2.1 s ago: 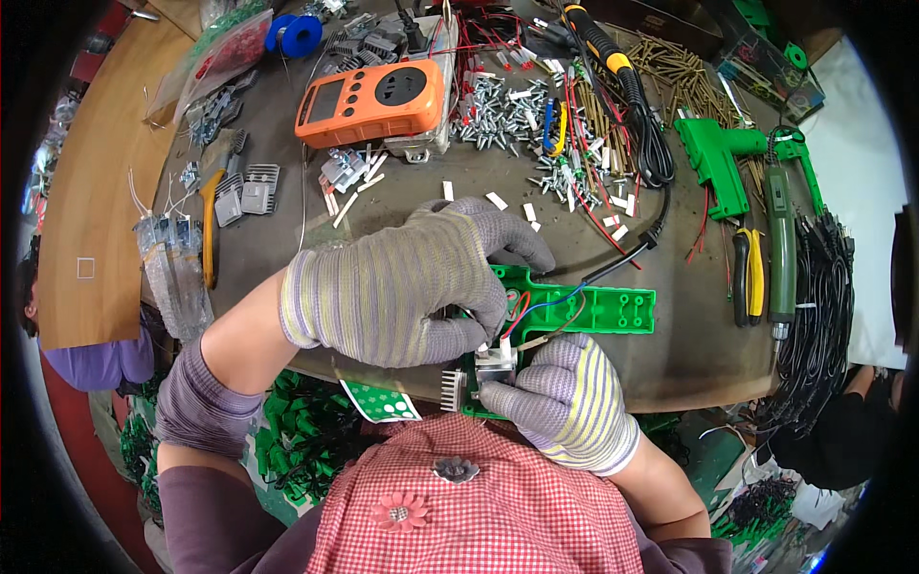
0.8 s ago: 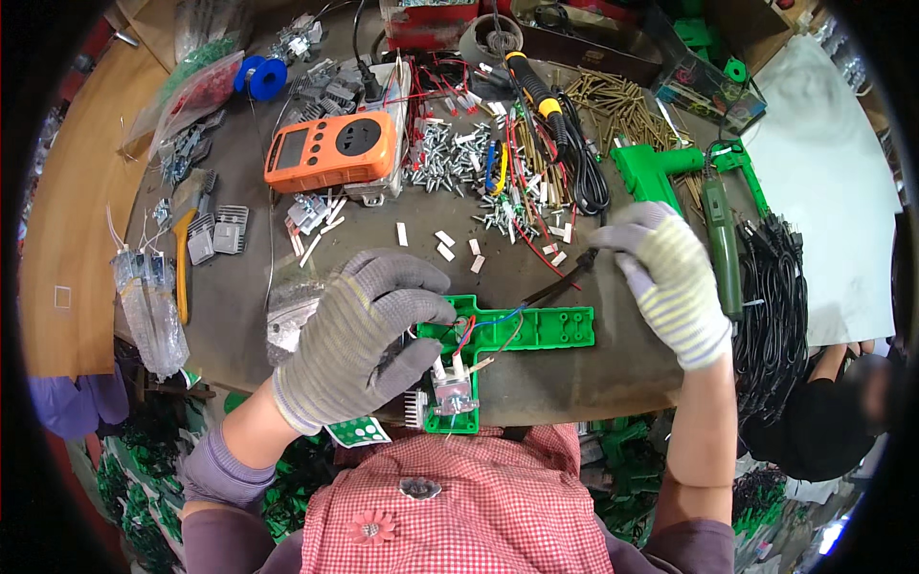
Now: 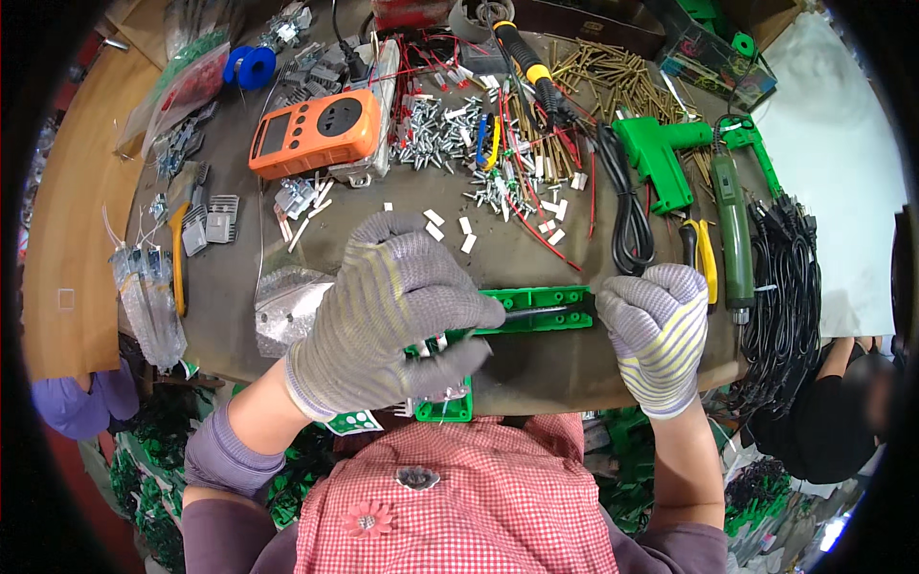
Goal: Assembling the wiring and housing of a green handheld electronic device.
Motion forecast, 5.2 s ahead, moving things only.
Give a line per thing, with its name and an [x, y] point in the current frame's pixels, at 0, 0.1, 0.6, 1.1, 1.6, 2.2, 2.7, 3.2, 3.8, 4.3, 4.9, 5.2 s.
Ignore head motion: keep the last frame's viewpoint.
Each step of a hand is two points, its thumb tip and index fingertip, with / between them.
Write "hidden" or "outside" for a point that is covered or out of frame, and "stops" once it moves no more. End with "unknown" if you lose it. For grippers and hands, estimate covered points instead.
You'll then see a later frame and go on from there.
left hand: [467, 342]/[488, 317] [462, 342]/[480, 324] [457, 350]/[480, 331] [449, 349]/[487, 325] [443, 409]/[444, 375] [441, 408]/[434, 360] [437, 422]/[422, 398] [426, 419]/[426, 406] [412, 396]/[411, 373] [423, 426]/[424, 394] [425, 422]/[447, 381] [425, 428]/[443, 393]
right hand: [605, 319]/[604, 301] [610, 310]/[606, 297] [607, 319]/[602, 306] [600, 315]/[591, 288] [492, 356]/[487, 311] [475, 409]/[433, 361] [477, 402]/[447, 359] [482, 397]/[456, 362] [464, 390]/[443, 342] [464, 400]/[425, 304] [467, 400]/[424, 317] [477, 402]/[430, 314]

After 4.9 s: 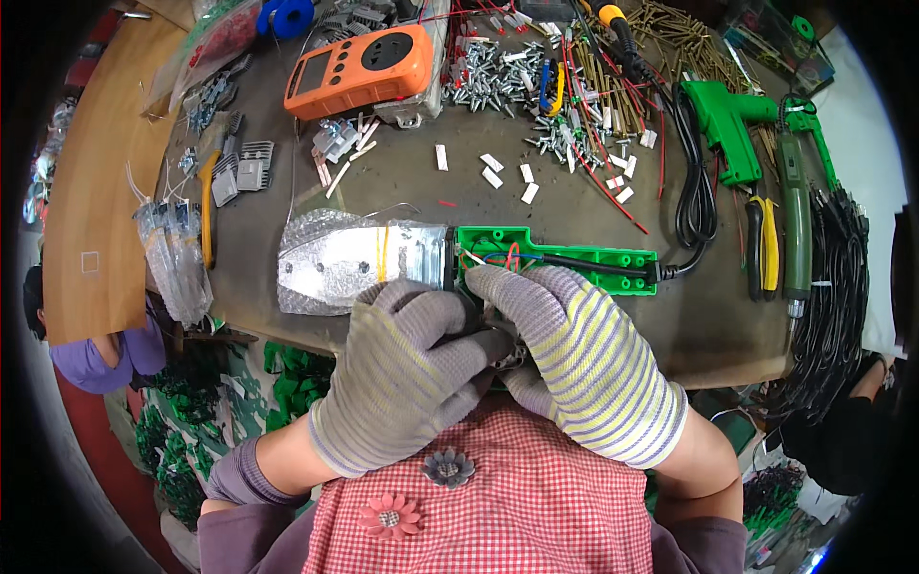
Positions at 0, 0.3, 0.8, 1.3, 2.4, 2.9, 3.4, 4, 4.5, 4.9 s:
green tool body with bubble-wrapped heating plate: [488, 250] [488, 250] [488, 250] [488, 250] [488, 250] [488, 250] [488, 250] [488, 250] [488, 250] [456, 294]
green plastic housing cover: [727, 122] [727, 122] [727, 122] [727, 122] [722, 133] [825, 209] [623, 315] [655, 315] [577, 298] [516, 315]
metal thermostat with finned heat sink: [503, 342] [506, 344] [509, 339] [514, 338] [513, 337] [511, 339] [524, 339] [525, 364] [509, 358] [462, 358]
left hand: [467, 389]/[496, 346] [466, 396]/[490, 359] [480, 380]/[501, 344] [482, 371]/[502, 348] [484, 367]/[489, 350] [484, 366]/[495, 348] [490, 376]/[498, 340] [504, 401]/[514, 336] [494, 385]/[498, 288] [473, 376]/[469, 209]
right hand: [516, 368]/[478, 271] [526, 372]/[485, 268] [504, 279]/[491, 244] [510, 278]/[497, 257] [743, 122]/[725, 87] [789, 225]/[759, 140] [599, 297]/[612, 228] [590, 309]/[636, 229] [540, 307]/[592, 227] [520, 364]/[545, 217]

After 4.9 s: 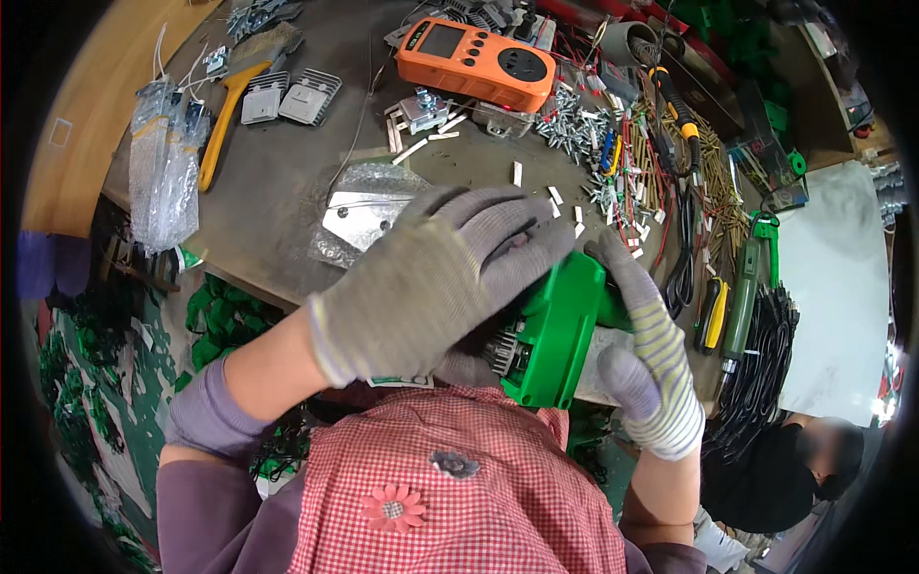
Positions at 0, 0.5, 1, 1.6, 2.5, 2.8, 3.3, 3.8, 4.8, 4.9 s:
green tool body with bubble-wrapped heating plate: [510, 294] [516, 285] [527, 276] [541, 283] [542, 283] [545, 282] [544, 280] [550, 283] [540, 306] [540, 306]
green plastic housing cover: [560, 323] [529, 305] [574, 313] [548, 308] [547, 308] [564, 314] [573, 314] [567, 320] [559, 331] [559, 331]
metal thermostat with finned heat sink: [505, 353] [505, 353] [503, 351] hidden hidden hidden [502, 345] [498, 356] [489, 378] [489, 378]
left hand: [502, 372]/[566, 227] [483, 376]/[561, 206] [471, 370]/[550, 207] [484, 401]/[572, 260] [484, 397]/[569, 270] [482, 390]/[569, 271] [676, 371]/[662, 165] [532, 277]/[560, 234] [565, 208]/[584, 188] [555, 250]/[571, 228]
right hand: [574, 362]/[604, 252] [529, 309]/[561, 239] [577, 307]/[611, 250] [589, 408]/[523, 362] [627, 404]/[600, 348] [591, 257]/[595, 269] [601, 250]/[595, 262] [576, 252]/[580, 269] [651, 195]/[648, 188] [654, 204]/[650, 198]

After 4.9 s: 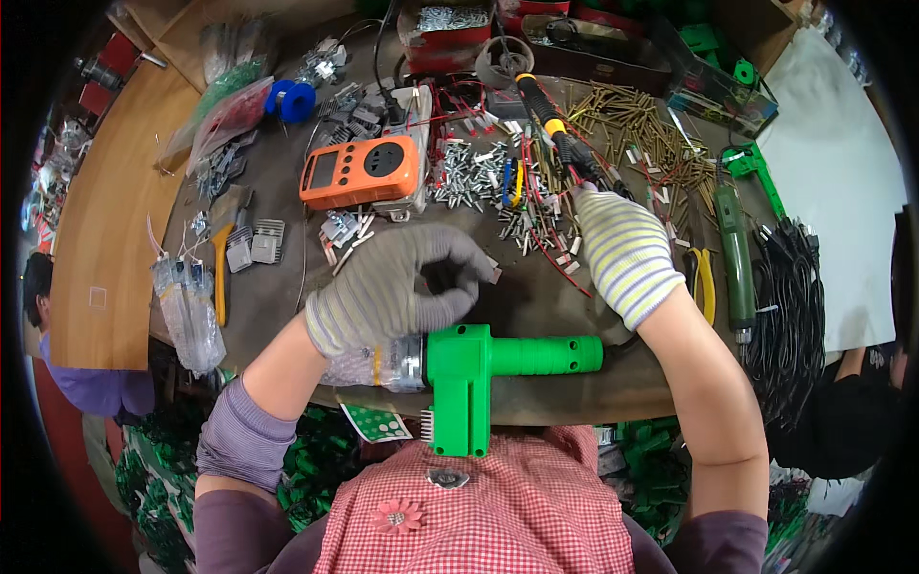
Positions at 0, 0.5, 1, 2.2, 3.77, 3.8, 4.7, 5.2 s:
green tool body with bubble-wrapped heating plate: [448, 357] [448, 357] [448, 357] [448, 357] [448, 357] [448, 357] [448, 357] [457, 389]
green plastic housing cover: [465, 373] [465, 373] [465, 373] [465, 373] [465, 373] [465, 373] [465, 373] [461, 405]
dark green electric screwdriver: [735, 261] [735, 261] [735, 261] [735, 261] [735, 261] [735, 261] [739, 242] [790, 314]
left hand: [466, 304]/[478, 278] [483, 266]/[487, 252] [496, 232]/[494, 222] [435, 467]/[434, 451] [562, 351]/[575, 331] [562, 350]/[576, 331] [495, 325]/[493, 320] [531, 357]/[516, 336]
right hand: [590, 206]/[588, 201] [541, 401]/[526, 379] [540, 403]/[522, 381] [516, 450]/[501, 436] [579, 385]/[568, 358] [582, 384]/[570, 359] [731, 265]/[757, 233] [871, 348]/[772, 289]

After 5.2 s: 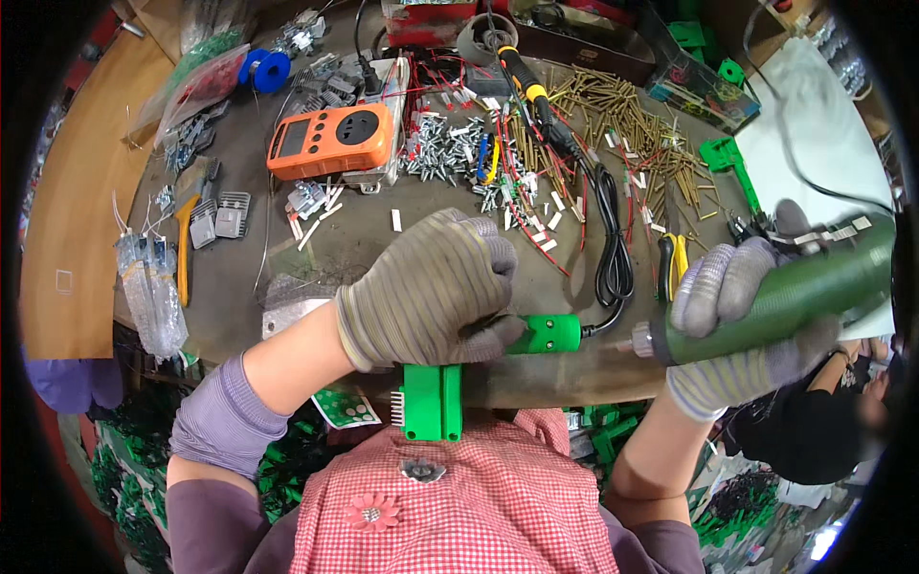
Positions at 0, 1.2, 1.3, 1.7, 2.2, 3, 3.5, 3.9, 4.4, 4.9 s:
green tool body with bubble-wrapped heating plate: [428, 370] [412, 320] [412, 319] [411, 299] [437, 310] [452, 303] [452, 296] [470, 355] stops
green plastic housing cover: [434, 387] [449, 423] [450, 422] [475, 368] [460, 328] [468, 330] [468, 327] [480, 389] [472, 396] [481, 375]
metal thermostat with finned heat sink: [398, 408] hidden hidden [442, 390] [437, 383] [443, 383] [440, 383] [454, 432] [445, 435] [456, 440]
bundled black power cord: [612, 261] [612, 261] [612, 261] [593, 198] [553, 184] [553, 184] [553, 184] [580, 188] [614, 242] [614, 242]
dark green electric screwdriver: [775, 298] [743, 346] [737, 340] [770, 465] [633, 473] [556, 520] [542, 528] [593, 331] [546, 309] [678, 300]
left hand: [506, 336]/[490, 314] [528, 358]/[506, 328] [528, 358]/[506, 327] [544, 268]/[520, 236] [430, 346]/[479, 286] [440, 347]/[482, 282] [443, 340]/[484, 281] [454, 390]/[501, 358] [456, 380]/[482, 353] [426, 406]/[417, 321]
right hand: [855, 337]/[760, 272] [660, 395]/[658, 260] [655, 399]/[655, 285] [730, 544]/[821, 267] [519, 538]/[527, 447] outside/[459, 476] outside/[425, 515] [517, 512]/[468, 144] [455, 427]/[414, 214] [775, 256]/[728, 233]

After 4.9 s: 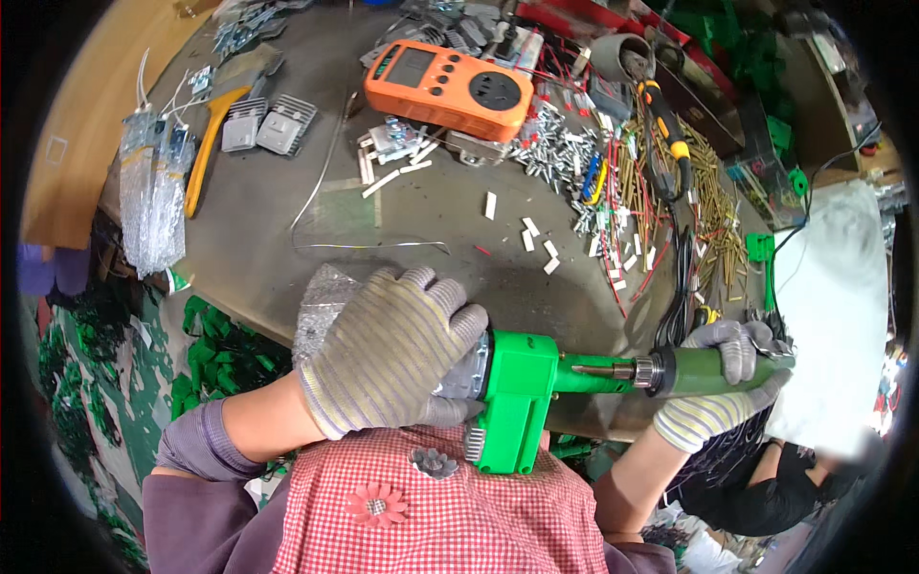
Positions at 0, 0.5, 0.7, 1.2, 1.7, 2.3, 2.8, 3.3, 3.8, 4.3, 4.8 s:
green tool body with bubble-wrapped heating plate: [505, 366] [499, 366] [503, 370] [509, 372] [504, 366] [506, 363] [517, 369] [519, 366] [517, 363] [566, 381] [472, 333]
green plastic housing cover: [520, 387] [512, 389] [515, 392] [522, 391] [517, 389] [517, 388] [527, 391] [529, 389] [530, 385] [567, 408] [493, 354]
metal thermostat with finned heat sink: [474, 443] [469, 444] [470, 446] [475, 447] [470, 442] [471, 443] [478, 445] [478, 443] [492, 438] [526, 441] [445, 407]
dark green electric screwdriver: [704, 370] [686, 365] [687, 362] [687, 355] [686, 400] [676, 404] [670, 409] [672, 411] [680, 382] [729, 364] hidden
left hand: [451, 403]/[470, 314] [432, 402]/[469, 315] [436, 406]/[475, 320] [445, 413]/[481, 324] [446, 404]/[481, 318] [449, 401]/[488, 314] [456, 408]/[499, 313] [462, 407]/[504, 309] [455, 389]/[510, 300] [456, 399]/[519, 335] [399, 368]/[463, 289]
right hand: [793, 368]/[769, 337] [775, 369]/[747, 340] [772, 357]/[747, 342] [766, 338]/[750, 331] [769, 392]/[760, 377] [755, 402]/[741, 389] [748, 401]/[733, 396] [747, 407]/[732, 405] [744, 374]/[733, 354] [777, 344]/[756, 321] [684, 263]/[721, 244]

